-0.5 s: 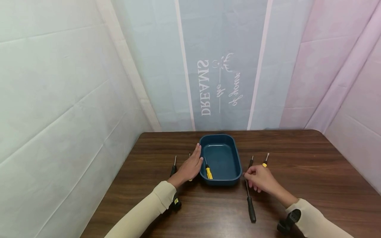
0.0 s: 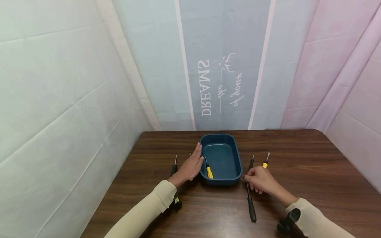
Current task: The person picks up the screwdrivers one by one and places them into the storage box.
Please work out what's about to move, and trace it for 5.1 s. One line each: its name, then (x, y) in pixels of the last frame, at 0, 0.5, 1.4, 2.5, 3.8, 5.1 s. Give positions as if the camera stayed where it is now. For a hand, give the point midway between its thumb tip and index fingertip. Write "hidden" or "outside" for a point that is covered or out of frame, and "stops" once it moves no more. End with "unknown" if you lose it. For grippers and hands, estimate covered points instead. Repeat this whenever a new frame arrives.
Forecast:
long black-handled screwdriver: (250, 200) (250, 200) (250, 199) (249, 201) (250, 197) (253, 189)
right hand: (249, 181) (249, 182) (249, 184) (249, 194) (251, 184) (254, 178)

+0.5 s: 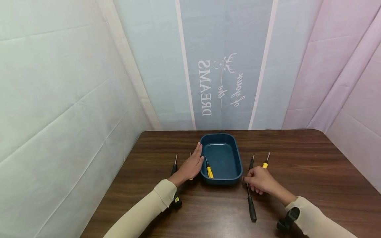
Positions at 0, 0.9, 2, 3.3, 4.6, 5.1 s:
long black-handled screwdriver: (250, 199) (250, 199) (249, 201) (250, 197) (254, 189) (255, 185)
right hand: (250, 184) (250, 186) (250, 195) (252, 185) (255, 179) (256, 174)

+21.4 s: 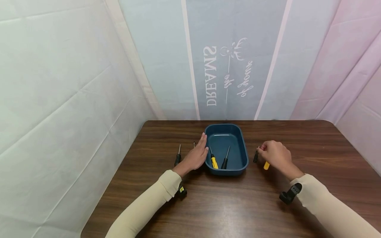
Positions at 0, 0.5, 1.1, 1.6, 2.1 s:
yellow-handled screwdriver: (267, 165) (267, 165) (267, 165) (271, 177) hidden
right hand: (265, 153) (264, 155) (266, 162) (261, 164) unknown

